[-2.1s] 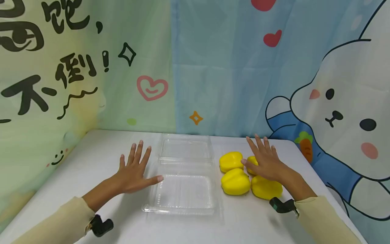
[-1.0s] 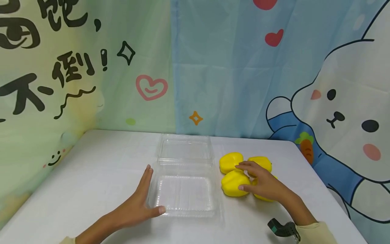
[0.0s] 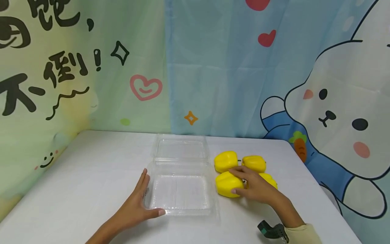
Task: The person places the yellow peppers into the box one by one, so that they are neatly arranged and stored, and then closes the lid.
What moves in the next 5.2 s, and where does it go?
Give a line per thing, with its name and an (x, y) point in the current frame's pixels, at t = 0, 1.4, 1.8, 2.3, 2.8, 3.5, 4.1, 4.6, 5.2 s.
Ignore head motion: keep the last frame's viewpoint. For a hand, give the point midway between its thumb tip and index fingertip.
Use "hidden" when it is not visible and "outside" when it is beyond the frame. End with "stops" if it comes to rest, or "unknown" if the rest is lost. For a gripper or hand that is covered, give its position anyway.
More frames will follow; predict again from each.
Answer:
yellow bell pepper: (229, 185) (229, 173) (217, 178) (205, 184) (200, 193) (198, 196) (197, 197) stops
right hand: (234, 178) (235, 168) (224, 174) (214, 179) (208, 187) (205, 191) (205, 191) (205, 190) (212, 185)

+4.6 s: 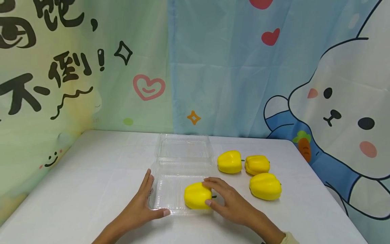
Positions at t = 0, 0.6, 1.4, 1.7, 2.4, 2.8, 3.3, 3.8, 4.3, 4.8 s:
right hand: (208, 190) (216, 184) (237, 177) (248, 172) (271, 166) (272, 170) (271, 175) (269, 178) stops

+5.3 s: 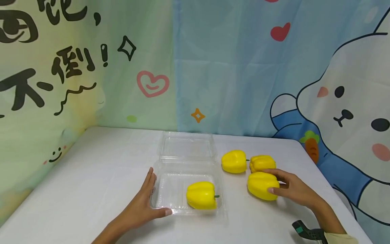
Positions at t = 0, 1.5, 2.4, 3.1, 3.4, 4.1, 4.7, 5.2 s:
yellow bell pepper: (263, 186) (239, 166) (216, 160) (207, 161) (205, 165) (205, 169) stops
right hand: (267, 177) (246, 160) (223, 155) (214, 156) (212, 159) (211, 162) (211, 165) (210, 166)

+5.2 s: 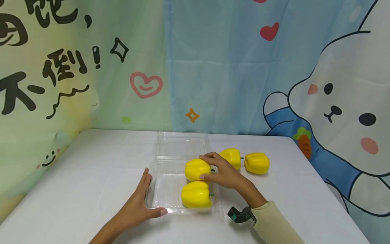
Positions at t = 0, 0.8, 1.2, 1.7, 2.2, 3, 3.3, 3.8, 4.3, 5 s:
right hand: (204, 165) (203, 167) (202, 167) (202, 166) (202, 165) (205, 161) (206, 161) (212, 159) (223, 151) (232, 146)

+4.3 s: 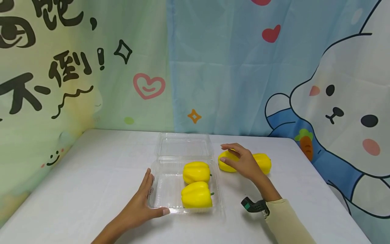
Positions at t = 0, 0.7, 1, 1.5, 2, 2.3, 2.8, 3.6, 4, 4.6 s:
right hand: (225, 151) (234, 147) (233, 148) (233, 155) (232, 155) (232, 156) (231, 156) (231, 155) (233, 152) (232, 149)

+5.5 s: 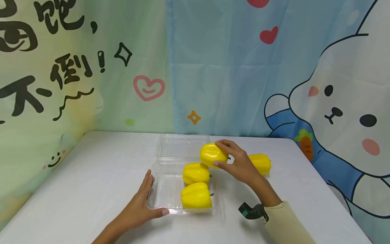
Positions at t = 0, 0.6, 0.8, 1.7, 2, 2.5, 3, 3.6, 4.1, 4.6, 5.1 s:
yellow bell pepper: (214, 156) (208, 158) (208, 159) (196, 165) (193, 168) (185, 174) (182, 176) (174, 182) (168, 184) (164, 191) (167, 193)
right hand: (220, 152) (214, 155) (213, 155) (204, 161) (199, 164) (192, 170) (190, 172) (180, 177) (174, 179) (169, 185) (170, 187)

